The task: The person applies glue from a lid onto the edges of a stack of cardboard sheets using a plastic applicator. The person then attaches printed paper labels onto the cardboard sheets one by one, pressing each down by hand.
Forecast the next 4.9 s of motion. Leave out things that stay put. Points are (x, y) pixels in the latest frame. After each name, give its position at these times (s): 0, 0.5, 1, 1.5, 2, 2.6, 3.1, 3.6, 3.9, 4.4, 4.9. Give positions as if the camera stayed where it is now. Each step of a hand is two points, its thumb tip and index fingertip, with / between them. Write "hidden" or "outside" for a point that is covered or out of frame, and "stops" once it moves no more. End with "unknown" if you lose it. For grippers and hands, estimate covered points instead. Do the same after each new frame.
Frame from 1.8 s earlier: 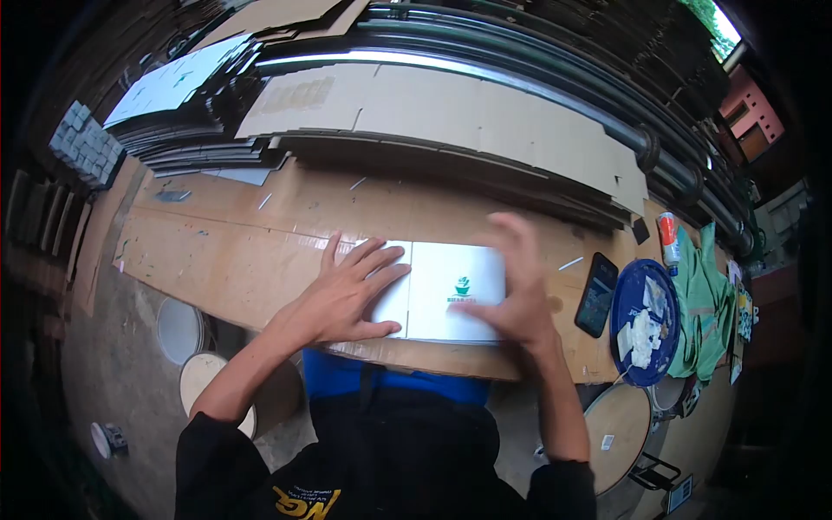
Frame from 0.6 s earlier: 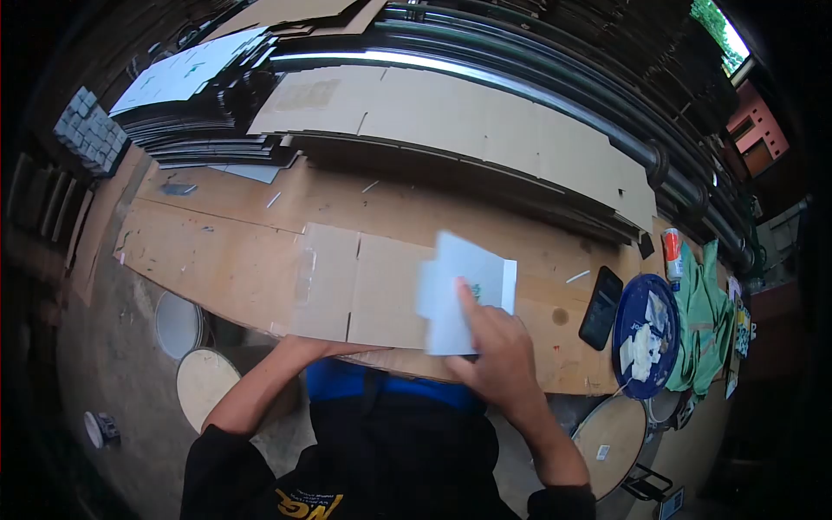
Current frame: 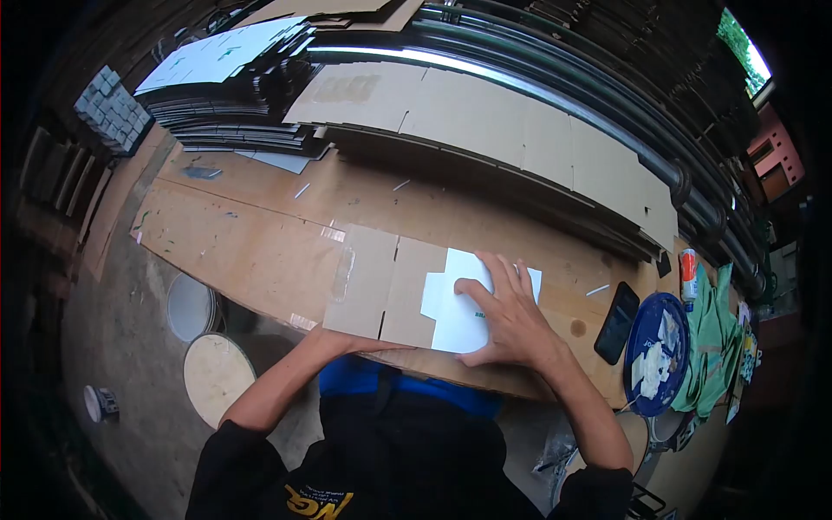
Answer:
stack of folded white cartons: hidden hidden hidden hidden hidden hidden hidden (464, 303) (464, 304) (444, 344) hidden
cardboard carton blank: (432, 294) (454, 299) (459, 302) (457, 302) (457, 301) (458, 302) (458, 301) (460, 301) (462, 303) hidden hidden
cardboard carton blank: (497, 121) (497, 121) (497, 121) (497, 121) (497, 121) (497, 121) (497, 121) (500, 124) (507, 135) (453, 290) (435, 291)
left hand: (418, 343)/(418, 279) (400, 347)/(400, 262) (409, 351)/(428, 276) (410, 348)/(426, 284) (412, 348)/(428, 284) (417, 339)/(428, 284) (416, 339)/(428, 283) (419, 338)/(427, 285) (415, 339)/(426, 284) (409, 335)/(419, 294) (412, 337)/(426, 290)

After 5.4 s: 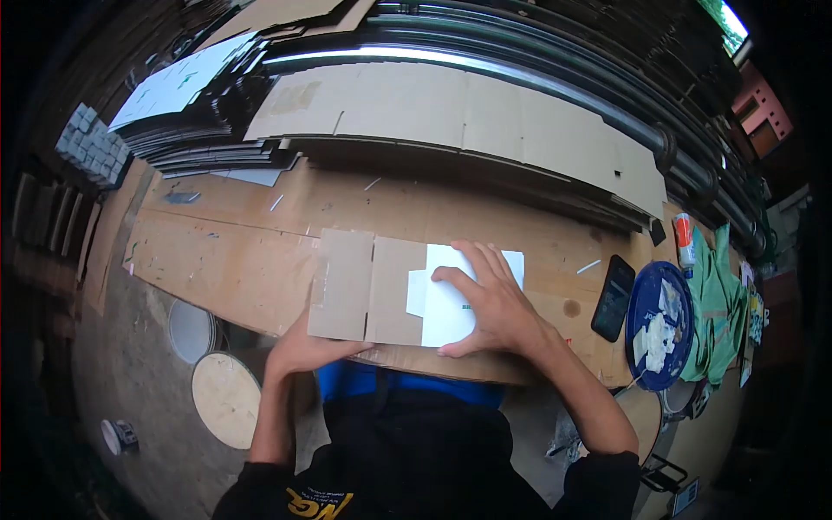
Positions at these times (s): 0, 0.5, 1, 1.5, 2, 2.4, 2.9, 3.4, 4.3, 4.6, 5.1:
cardboard carton blank: (419, 292) (443, 293) (442, 293) (443, 295) (443, 295) (443, 293) (448, 293) hidden hidden hidden hidden
cardboard carton blank: (458, 110) (458, 110) (458, 110) (458, 110) (458, 110) (458, 110) (469, 119) (464, 297) (420, 291) (444, 292) (444, 296)
left hand: (373, 347)/(367, 292) (390, 352)/(414, 263) (389, 352)/(411, 264) (401, 339)/(413, 267) (400, 339)/(413, 267) (398, 342)/(410, 268) (401, 341)/(413, 267) (355, 284)/(384, 261) (369, 347)/(359, 278) (400, 344)/(408, 252) (401, 357)/(419, 266)
right hand: (442, 350)/(442, 277) (442, 350)/(443, 277) (440, 352)/(441, 277) (437, 356)/(440, 278) (441, 357)/(439, 281) (440, 356)/(439, 276) (587, 171)/(616, 191) (677, 321)/(702, 278) (449, 354)/(441, 253) (450, 354)/(446, 252) (445, 358)/(449, 257)

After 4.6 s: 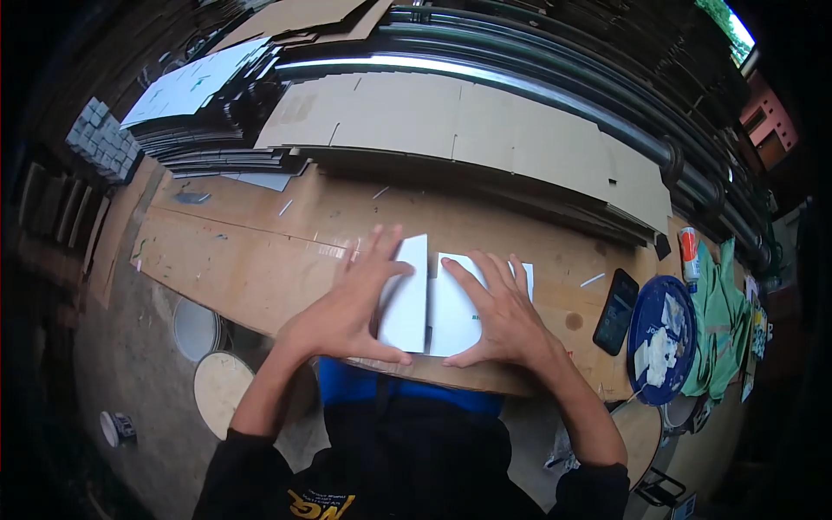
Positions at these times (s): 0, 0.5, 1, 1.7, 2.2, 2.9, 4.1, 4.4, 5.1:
stack of folded white cartons: hidden hidden hidden (455, 306) (452, 258) hidden hidden hidden (456, 306)
cardboard carton blank: (468, 122) (468, 122) (468, 122) (467, 124) (427, 308) (425, 296) (452, 301) stops
left hand: (402, 352)/(413, 261) (402, 364)/(424, 276) unknown
right hand: (451, 363)/(451, 263) (446, 367)/(454, 268) (445, 372)/(453, 270) (604, 183)/(622, 188) (500, 359)/(515, 316) (449, 361)/(460, 284) (447, 364)/(459, 287) (461, 330)/(490, 263) (594, 201)/(632, 213)

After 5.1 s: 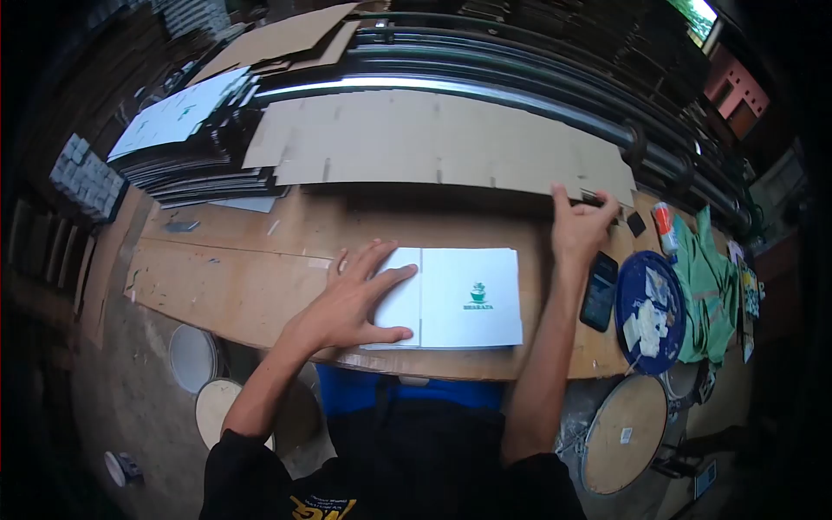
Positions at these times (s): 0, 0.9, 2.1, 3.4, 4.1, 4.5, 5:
cardboard carton blank: (438, 140) (416, 296) (437, 296) (441, 295) hidden hidden hidden
cardboard carton blank: hidden (435, 132) (435, 132) (442, 136) (416, 296) stops
left hand: (405, 338)/(407, 270) (396, 316)/(399, 251) (397, 355)/(409, 265) (404, 337)/(403, 268) (381, 302)/(393, 247) (390, 309)/(395, 256) (369, 348)/(367, 280)
right hand: (558, 186)/(596, 192) (470, 344)/(460, 293) (446, 352)/(440, 281) (520, 166)/(510, 195) (482, 345)/(480, 296) (449, 348)/(440, 279) (446, 348)/(441, 275)

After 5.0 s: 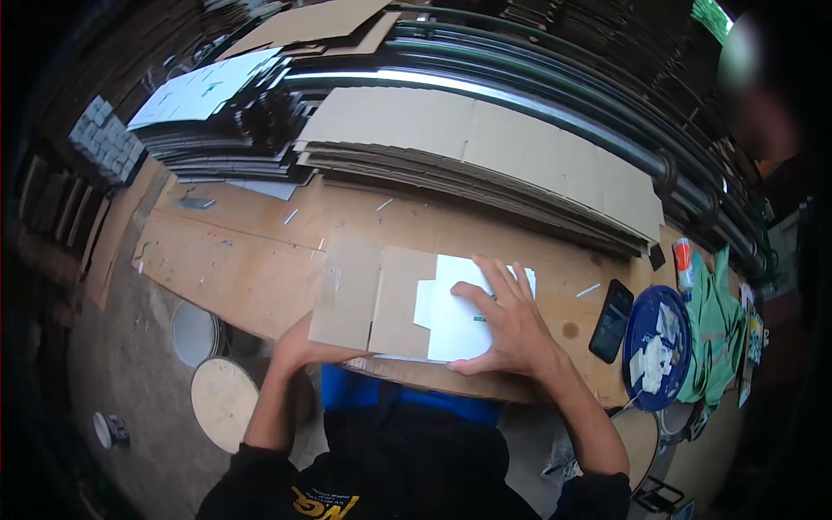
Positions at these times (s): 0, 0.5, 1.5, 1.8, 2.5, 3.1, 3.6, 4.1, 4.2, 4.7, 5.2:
stack of folded white cartons: hidden (454, 309) (452, 310) (452, 310) (449, 310) (456, 314) (455, 310) (452, 312) (452, 310) (444, 301) (449, 276)
cardboard carton blank: (422, 304) (454, 307) (452, 309) (452, 309) (449, 309) (457, 313) (457, 307) (452, 309) (452, 308) hidden hidden
left hand: (376, 355)/(383, 285) (406, 366)/(425, 273) (407, 351)/(423, 281) (411, 347)/(422, 280) (410, 347)/(421, 279) (492, 262)/(499, 244) (480, 295)/(496, 271) (385, 264)/(365, 237) (390, 288)/(367, 252) (390, 322)/(394, 257) (394, 331)/(377, 243)

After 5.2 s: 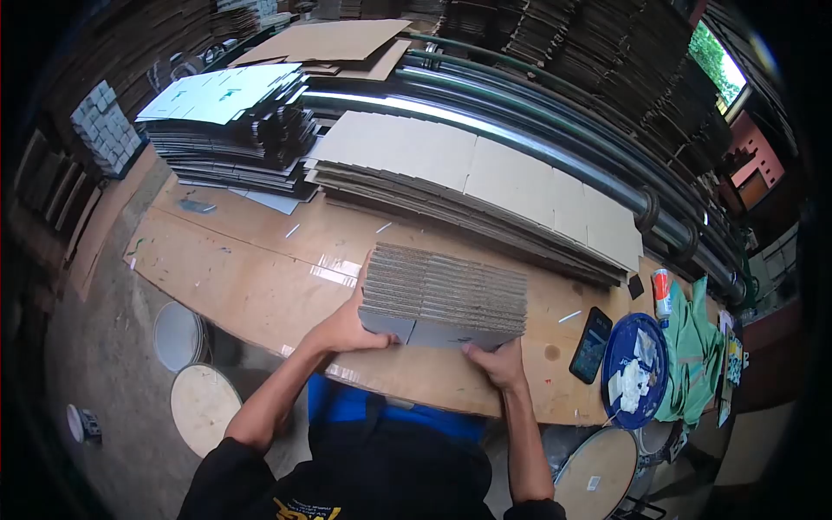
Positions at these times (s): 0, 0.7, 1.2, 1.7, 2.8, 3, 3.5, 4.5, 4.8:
left hand: (390, 346)/(376, 263) (398, 339)/(371, 256) (397, 339)/(364, 255) (400, 330)/(381, 269) (384, 316)/(399, 309) (384, 313)/(397, 308) (394, 325)/(400, 307) (423, 304)/(424, 271) (415, 318)/(420, 278)
right hand: (464, 348)/(476, 312) (465, 344)/(471, 327) (461, 344)/(472, 315) (466, 349)/(488, 296) (454, 338)/(487, 285) (454, 338)/(487, 285) (454, 337)/(486, 287) (480, 315)/(500, 287) (449, 352)/(453, 286)

